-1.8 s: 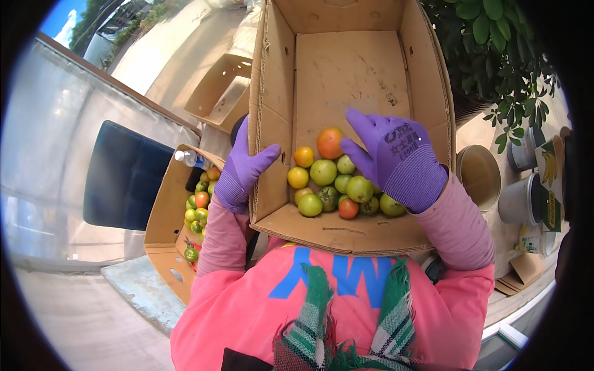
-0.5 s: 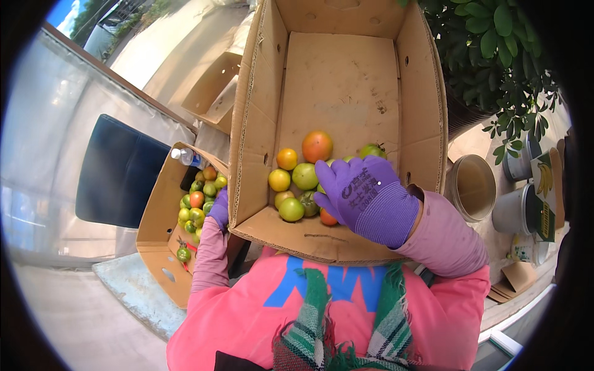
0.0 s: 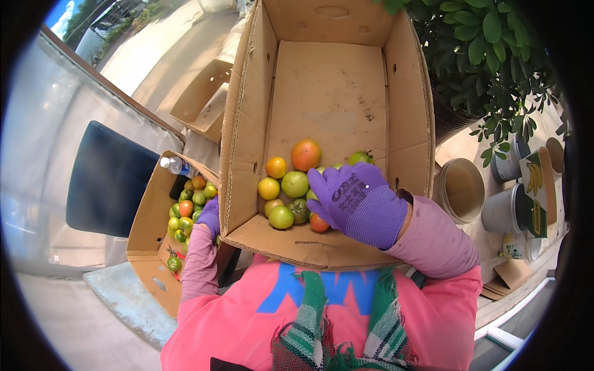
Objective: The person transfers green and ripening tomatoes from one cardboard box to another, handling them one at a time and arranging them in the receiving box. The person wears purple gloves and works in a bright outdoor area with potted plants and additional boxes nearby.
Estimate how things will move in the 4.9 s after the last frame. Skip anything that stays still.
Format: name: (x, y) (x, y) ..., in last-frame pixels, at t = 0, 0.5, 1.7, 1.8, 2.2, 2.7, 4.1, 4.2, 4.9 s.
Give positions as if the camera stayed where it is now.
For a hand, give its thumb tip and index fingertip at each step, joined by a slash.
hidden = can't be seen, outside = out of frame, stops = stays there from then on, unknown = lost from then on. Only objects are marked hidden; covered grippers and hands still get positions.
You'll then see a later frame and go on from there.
yellow-green tomato: hidden (204, 191) (342, 153) (336, 150) stops
green tomato: hidden hidden hidden hidden hidden hidden hidden (218, 194) (174, 174)
left hand: (230, 210)/(227, 198) (210, 199)/(198, 182) (295, 211)/(306, 183) (295, 212)/(306, 184) (295, 212)/(307, 185) (295, 213)/(308, 185) (217, 196)/(208, 186) (224, 199)/(217, 190) (186, 181)/(167, 169)
right hand: (313, 207)/(323, 185) (308, 205)/(318, 183) (346, 148)/(345, 135) (339, 146)/(335, 129) (338, 155)/(331, 143) (344, 144)/(325, 136) (359, 206)/(348, 180) (359, 205)/(348, 179) (349, 187)/(341, 159)

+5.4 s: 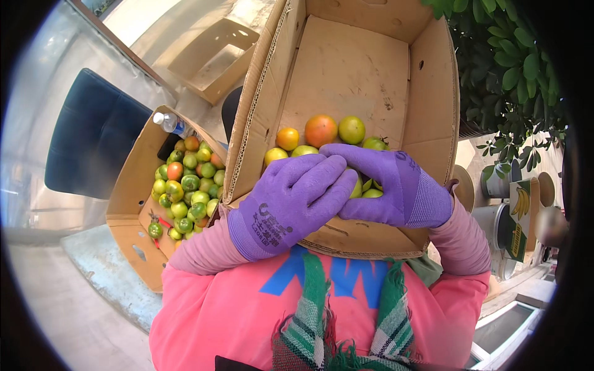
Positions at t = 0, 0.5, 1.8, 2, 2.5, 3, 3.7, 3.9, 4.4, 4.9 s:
green tomato: (354, 186) (392, 130) (395, 137) stops
small dark green tomato: hidden hidden hidden hidden hidden hidden (318, 184) (332, 187) (341, 152) (347, 126)
left hand: (325, 204)/(349, 175) (330, 207)/(343, 176) (180, 155)/(172, 145) (193, 170)/(186, 159) (198, 170)/(192, 159) (194, 168)/(189, 157) (297, 196)/(318, 161) (304, 198)/(328, 171) (310, 196)/(334, 169) (310, 195)/(330, 169)
right hand: (346, 210)/(330, 152) (402, 138)/(394, 119) (346, 184)/(346, 176) (344, 188)/(345, 181) (342, 189)/(344, 186) (341, 193)/(339, 188) (321, 201)/(313, 146) (320, 204)/(310, 156) (344, 107)/(339, 100) (340, 117)/(335, 108)

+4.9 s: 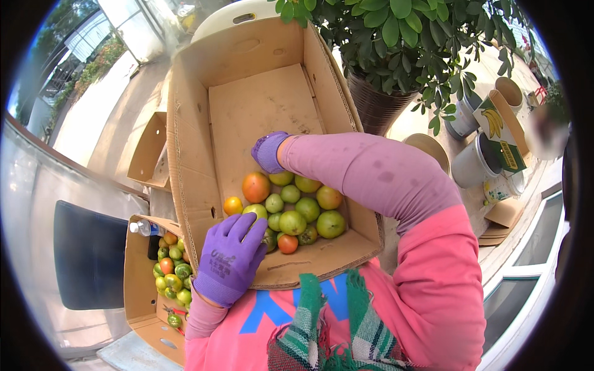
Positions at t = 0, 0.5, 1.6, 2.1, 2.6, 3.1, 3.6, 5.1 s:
small dark green tomato: (269, 178) (269, 156) stops
yellowish tomato: hidden hidden (166, 279) (137, 260) (206, 231) (218, 212) (261, 144) (226, 186)
left hand: (262, 248)/(265, 221) (230, 243)/(233, 223) (171, 273)/(160, 272) (132, 258)/(126, 255) (215, 243)/(171, 199) (216, 230)/(200, 199) (263, 249)/(261, 229) (214, 255)/(211, 241)
right hand: (272, 164)/(265, 158) (277, 222)/(257, 206) (292, 222)/(286, 218) (256, 219)/(243, 204) (228, 253)/(193, 210) (231, 231)/(217, 206) (270, 149)/(264, 133) (261, 224)/(246, 213)

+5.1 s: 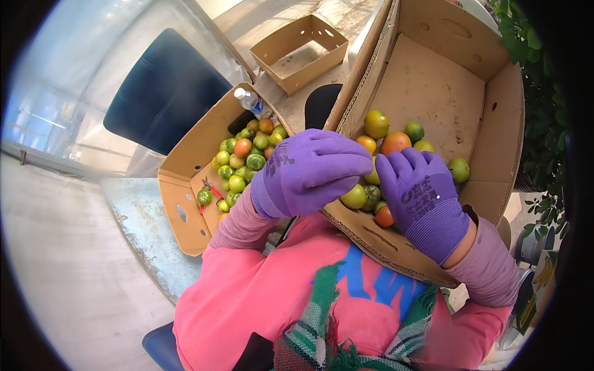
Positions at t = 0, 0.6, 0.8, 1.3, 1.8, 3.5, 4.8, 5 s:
small yellow-green tomato: hidden hidden (277, 130) (301, 118) (425, 123) hidden (437, 145) hidden
small pale green tomato: hidden hidden hidden hidden hidden (269, 137) (404, 105) (395, 113)
left hand: (347, 178)/(358, 163) (281, 145)/(277, 131) (282, 146)/(277, 134) (312, 131)/(295, 92) (371, 198)/(394, 170) (268, 140)/(263, 128) (370, 181)/(373, 171) (370, 184)/(374, 173)
right hand: (393, 182)/(389, 163) (387, 210)/(392, 194) (388, 208)/(393, 194) (387, 160)/(394, 135) (423, 133)/(425, 120) (402, 157)/(407, 144) (405, 114)/(402, 95) (398, 117)/(392, 99)

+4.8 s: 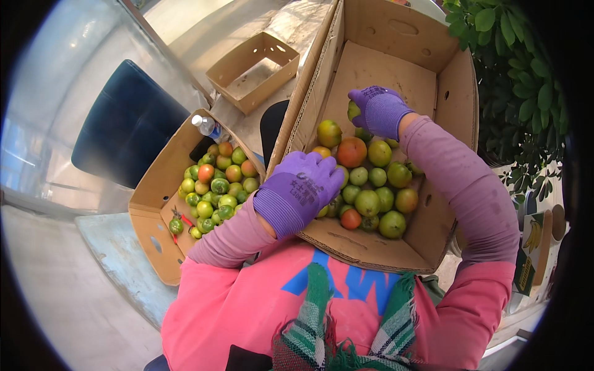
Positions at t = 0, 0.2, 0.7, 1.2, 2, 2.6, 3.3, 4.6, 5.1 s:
small pale green tomato: (355, 110) (348, 120) (341, 126) (345, 126) (351, 127) stops
orange-red tomato: (206, 173) (206, 173) (206, 173) (206, 173) (207, 167) (310, 154) (333, 104) (334, 112) (334, 112)
left hand: (329, 189)/(331, 179) (330, 192)/(331, 181) (330, 191)/(331, 182) (336, 193)/(339, 182) (216, 165)/(202, 168) (307, 170)/(299, 128) (336, 199)/(339, 183) (218, 125)/(222, 118) (259, 186)/(255, 180)
right hand: (357, 119)/(352, 101) (351, 123)/(343, 107) (344, 129)/(335, 115) (354, 147)/(342, 131) (371, 136)/(372, 123) (340, 154)/(332, 113) (332, 109)/(333, 93) (363, 186)/(361, 168) (362, 193)/(366, 178)

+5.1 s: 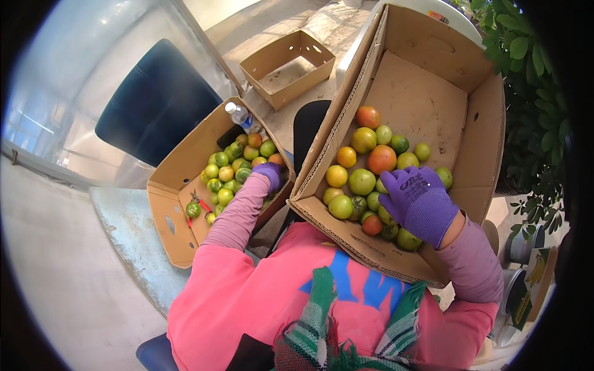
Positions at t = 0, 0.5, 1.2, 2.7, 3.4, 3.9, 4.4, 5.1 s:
light green tomato: hidden (317, 151) (413, 121) hidden hidden (443, 161) (443, 161) hidden
light green tomato: hidden hidden hidden hidden (260, 203) (254, 174) (356, 155) hidden
left hand: (283, 181)/(279, 175) (322, 167)/(312, 115) (363, 212)/(367, 193) (366, 206)/(382, 188) (253, 209)/(263, 196) (252, 180)/(255, 160) (345, 174)/(357, 135) (351, 186)/(373, 159)
right hand: (386, 200)/(392, 186) (375, 185)/(379, 162) (415, 123)/(414, 115) (416, 137)/(418, 131) (392, 174)/(397, 168) (387, 167)/(396, 163) (358, 168)/(354, 144) (398, 138)/(394, 130)

